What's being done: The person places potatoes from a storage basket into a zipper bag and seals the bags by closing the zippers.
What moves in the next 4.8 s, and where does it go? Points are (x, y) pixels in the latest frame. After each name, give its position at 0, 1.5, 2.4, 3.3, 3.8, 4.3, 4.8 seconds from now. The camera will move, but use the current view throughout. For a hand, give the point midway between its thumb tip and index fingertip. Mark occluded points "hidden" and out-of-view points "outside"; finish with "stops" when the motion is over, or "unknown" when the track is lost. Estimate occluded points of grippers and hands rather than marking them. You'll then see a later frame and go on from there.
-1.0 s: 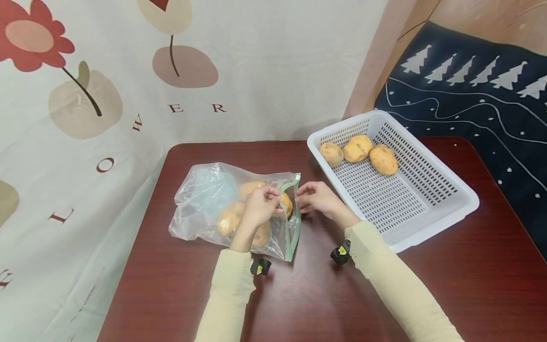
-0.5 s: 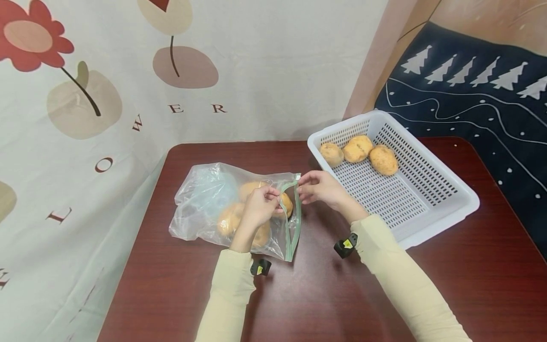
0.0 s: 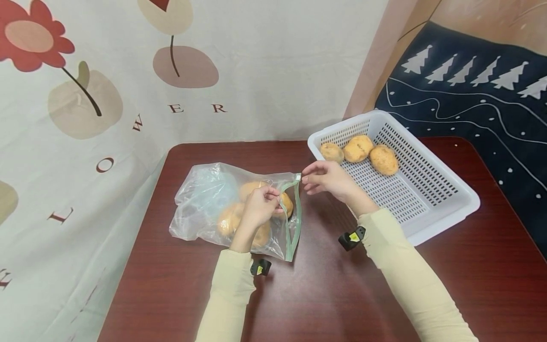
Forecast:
right hand: (297, 177) (347, 152) (380, 151) (387, 159) (387, 162) (388, 162) (386, 167)

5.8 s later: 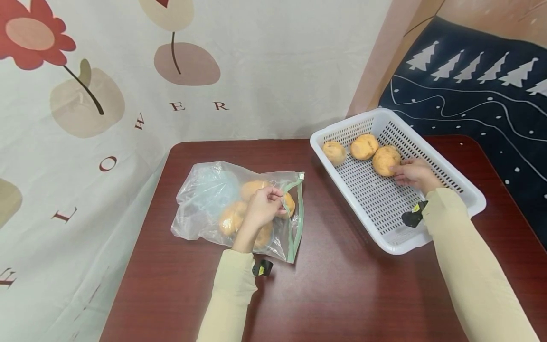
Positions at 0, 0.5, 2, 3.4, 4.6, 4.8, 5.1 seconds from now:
speckled oval yellow potato: (386, 161) (386, 161) (388, 160) (357, 152) (308, 196) (304, 201) (304, 206)
right hand: (388, 167) (388, 167) (393, 157) (362, 147) (312, 191) (308, 196) (306, 200)

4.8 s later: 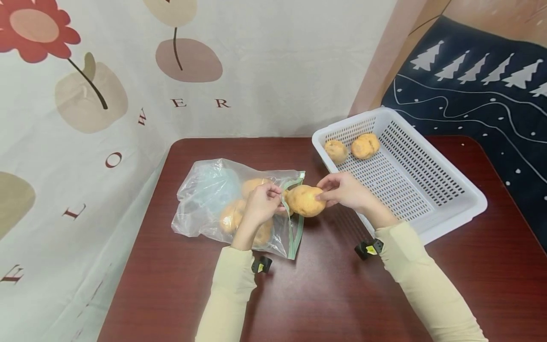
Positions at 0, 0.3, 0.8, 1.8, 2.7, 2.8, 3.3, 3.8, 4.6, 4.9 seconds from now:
speckled oval yellow potato: (306, 200) (305, 205) (304, 204) (305, 207) (294, 204) (292, 204) (288, 206) stops
right hand: (310, 195) (308, 200) (307, 201) (306, 203) (293, 200) (292, 201) (289, 204) (295, 195) (303, 177) (314, 163)

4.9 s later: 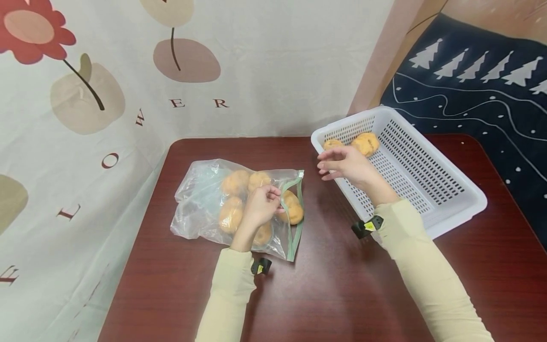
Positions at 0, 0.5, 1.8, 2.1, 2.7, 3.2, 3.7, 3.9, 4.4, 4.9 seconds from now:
yellow potato with a dusty end: (334, 147) (334, 147) (334, 147) (334, 147) (334, 147) (335, 151) (335, 151) (336, 153) (339, 158) (341, 158)
right hand: (312, 162) (332, 149) (347, 151) (345, 149) (339, 145) (336, 145) (334, 145) (334, 146) (332, 152) (338, 150)

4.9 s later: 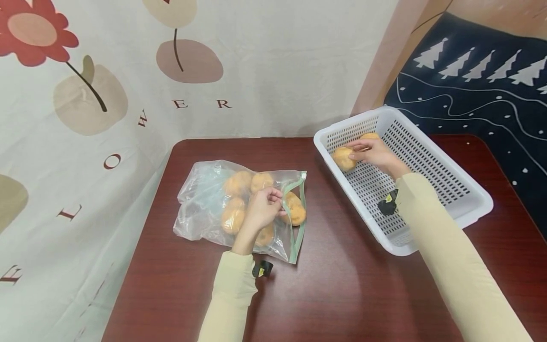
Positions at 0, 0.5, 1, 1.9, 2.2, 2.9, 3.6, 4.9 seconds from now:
yellow potato with a dusty end: (344, 159) (349, 158) (352, 158) (356, 161) (356, 161) (358, 162) (365, 153) (346, 161)
right hand: (341, 151) (350, 151) (357, 151) (361, 155) (362, 156) (363, 156) (372, 145) (353, 153)

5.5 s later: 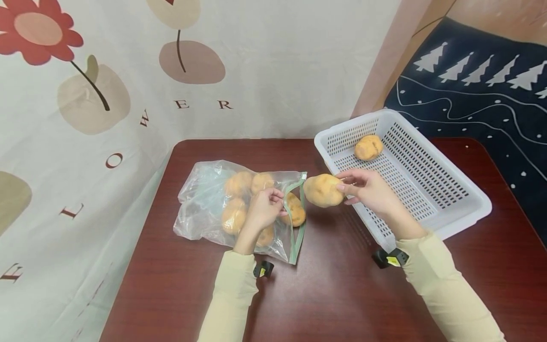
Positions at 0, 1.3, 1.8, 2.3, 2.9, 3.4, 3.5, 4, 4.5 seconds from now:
yellow potato with a dusty end: (324, 190) (311, 203) (314, 208) (308, 206) (304, 205) (301, 204) (300, 204) (295, 203) (290, 202)
right hand: (329, 184) (314, 197) (317, 201) (313, 199) (306, 198) (302, 196) (301, 195) (294, 198) (287, 204)

